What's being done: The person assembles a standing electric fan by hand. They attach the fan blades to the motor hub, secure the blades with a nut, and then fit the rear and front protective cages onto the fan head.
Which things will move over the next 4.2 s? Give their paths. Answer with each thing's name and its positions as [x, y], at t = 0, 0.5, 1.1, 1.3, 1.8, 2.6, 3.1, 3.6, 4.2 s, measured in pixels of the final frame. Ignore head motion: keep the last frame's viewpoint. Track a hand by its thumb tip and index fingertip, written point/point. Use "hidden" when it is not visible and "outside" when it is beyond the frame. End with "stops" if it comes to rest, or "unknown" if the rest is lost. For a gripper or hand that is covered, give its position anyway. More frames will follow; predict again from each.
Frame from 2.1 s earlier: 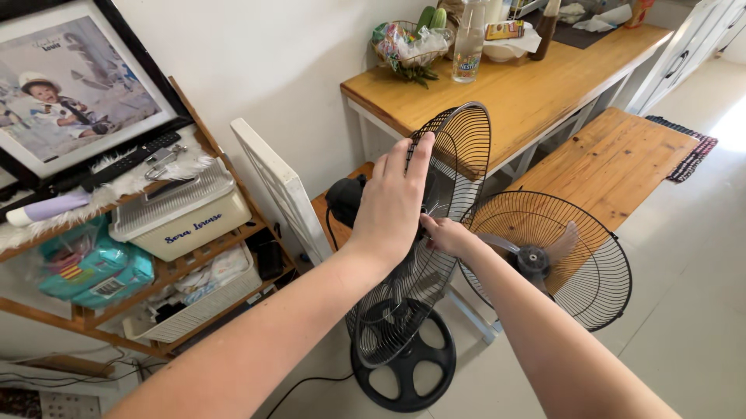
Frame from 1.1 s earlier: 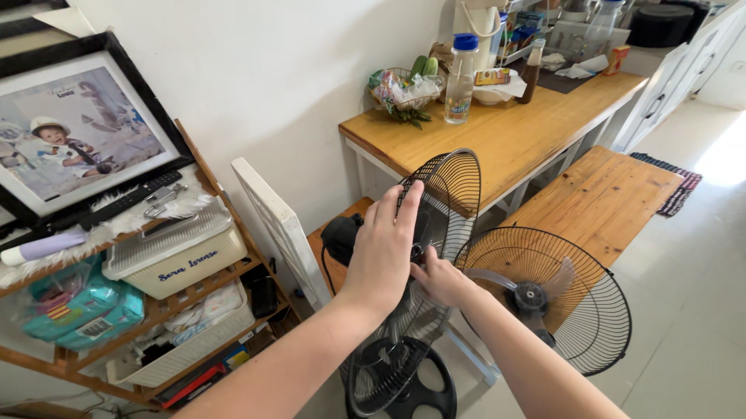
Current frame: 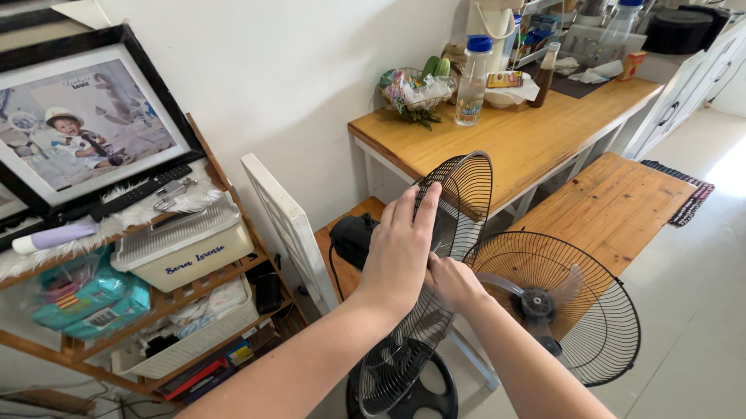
rear wire cage with handle: [424, 275] [426, 274] [424, 273] [421, 271] [390, 272] stops
large black cage locking ring: [427, 268] [428, 267] [427, 261] [426, 257] [418, 265] [406, 278] stops
left hand: [421, 236]/[433, 184] [422, 238]/[433, 184] [420, 237]/[435, 185] [416, 234]/[433, 181] [475, 248]/[487, 213] [524, 328]/[526, 330] [534, 338]/[537, 337] [539, 334]/[535, 337] [562, 337]/[538, 333]
right hand: [419, 269]/[431, 264] [419, 271]/[429, 263] [417, 267]/[431, 262] [418, 268]/[435, 263] [448, 291]/[446, 279] [549, 343]/[556, 328] [544, 357]/[556, 330] [552, 374]/[562, 337] [548, 361]/[551, 350]

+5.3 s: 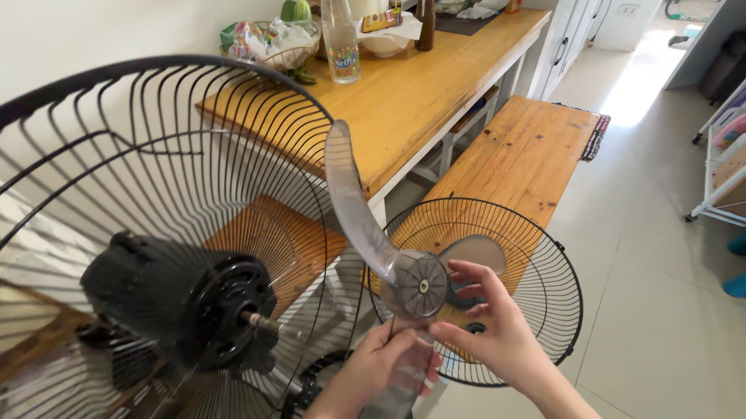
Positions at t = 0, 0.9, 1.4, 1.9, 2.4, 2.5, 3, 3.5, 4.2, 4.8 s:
translucent three-blade fan propeller: [417, 285] [388, 307] [341, 325] [330, 338] [319, 337] [308, 340] [300, 346] [282, 336] [278, 324] [274, 319]
left hand: [413, 329]/[433, 329] [379, 358]/[390, 361] [339, 380]/[351, 382] [253, 347]/[279, 342] [271, 318]/[280, 329] [269, 319]/[280, 329] [265, 322]/[282, 324] [266, 327]/[289, 321] [230, 321]/[261, 316] [248, 329]/[275, 306]
right hand: [435, 331]/[453, 267] [383, 353]/[406, 274] [336, 378]/[359, 290] [331, 388]/[355, 295] [322, 386]/[342, 295] [312, 392]/[331, 298] [303, 397]/[330, 307] [281, 389]/[315, 299] [262, 380]/[308, 297] [248, 369]/[301, 293]

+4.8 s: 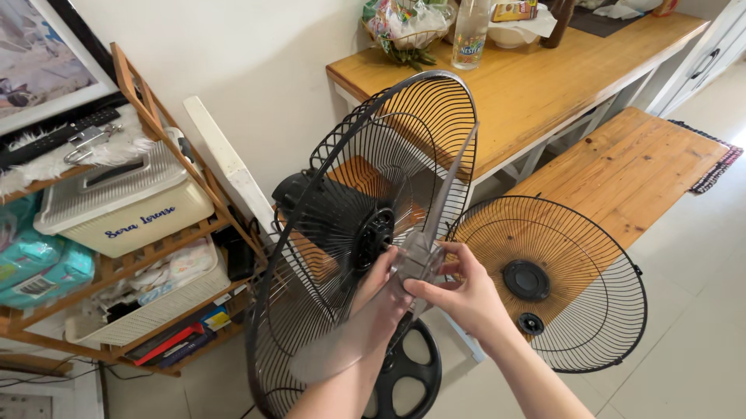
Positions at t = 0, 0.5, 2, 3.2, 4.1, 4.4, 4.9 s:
translucent three-blade fan propeller: [417, 261] [417, 261] [409, 252] [406, 247] [402, 271] stops
left hand: [395, 262]/[409, 253] [394, 263]/[408, 252] [397, 310]/[405, 277] [385, 299]/[357, 246] [504, 334]/[506, 311] [499, 345]/[500, 329] [505, 340]/[506, 335]
right hand: [411, 286]/[438, 248] [410, 287]/[437, 244] [407, 282]/[429, 240] [398, 275]/[426, 238] [514, 333]/[523, 307] [528, 343]/[535, 320] [528, 350]/[527, 321]

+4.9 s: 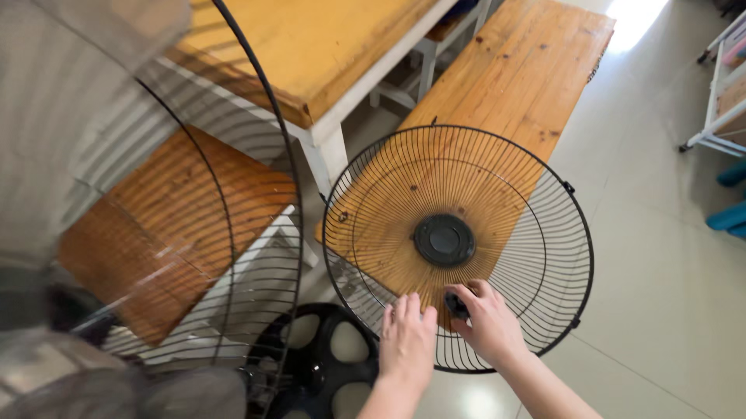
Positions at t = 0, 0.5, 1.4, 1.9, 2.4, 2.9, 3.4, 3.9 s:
translucent three-blade fan propeller: [76, 390] [76, 390] [76, 390] [76, 390] [76, 390] [55, 375] outside outside
small black blade nut: [458, 303] [452, 298] [417, 310] [355, 332] [175, 334] outside [46, 392] outside
left hand: [424, 325]/[424, 317] [417, 316]/[421, 306] [382, 320]/[397, 305] [296, 366]/[306, 337] [195, 398]/[230, 382] outside outside outside
right hand: [457, 327]/[447, 288] [443, 314]/[444, 276] [402, 344]/[420, 290] [330, 384]/[384, 346] outside/[134, 283] outside outside/[30, 383] outside

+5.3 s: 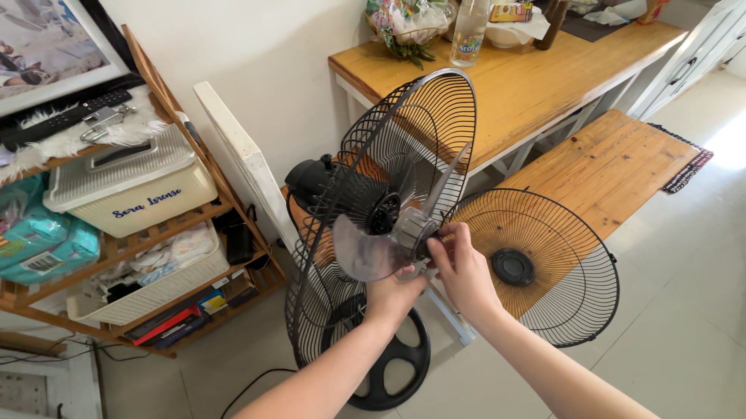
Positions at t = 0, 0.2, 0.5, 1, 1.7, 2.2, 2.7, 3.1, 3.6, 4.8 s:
left hand: [427, 273]/[411, 247] [427, 275]/[418, 249] [400, 245]/[410, 252] [402, 248]/[410, 246] [405, 248]/[414, 253] [422, 250]/[422, 253] [425, 251]/[425, 248] [417, 249]/[421, 249] [411, 245]/[418, 253] [409, 245]/[411, 247]
right hand: [432, 244]/[442, 235] [426, 253]/[438, 234] [438, 239]/[444, 239] [439, 231]/[437, 249] [431, 257]/[437, 244] [446, 224]/[440, 244] [431, 261]/[434, 245] [457, 253]/[453, 237] [462, 254]/[447, 237] [427, 261]/[440, 247]

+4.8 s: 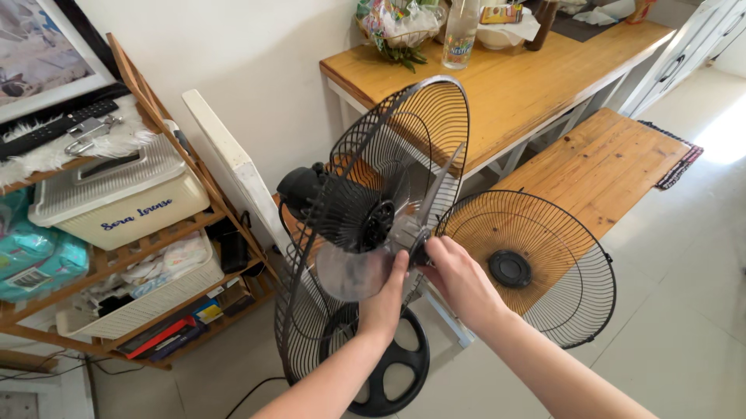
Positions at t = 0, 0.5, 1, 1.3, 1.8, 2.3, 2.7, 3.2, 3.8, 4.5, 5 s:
left hand: [400, 256]/[403, 257] [400, 255]/[404, 266] [402, 254]/[405, 259] [404, 252]/[403, 264] [403, 253]/[407, 265] [406, 252]/[407, 260] [410, 265]/[411, 279] [460, 298]/[462, 310] [469, 332]/[478, 316] [481, 319]/[481, 316] [492, 305]/[494, 302]
right hand: [419, 272]/[432, 257] [418, 263]/[433, 253] [429, 242]/[429, 254] [424, 249]/[430, 251] [430, 242]/[432, 253] [426, 250]/[431, 252] [439, 254]/[435, 256] [488, 306]/[491, 299] [507, 354]/[496, 330] [519, 343]/[509, 330] [537, 328]/[522, 311]

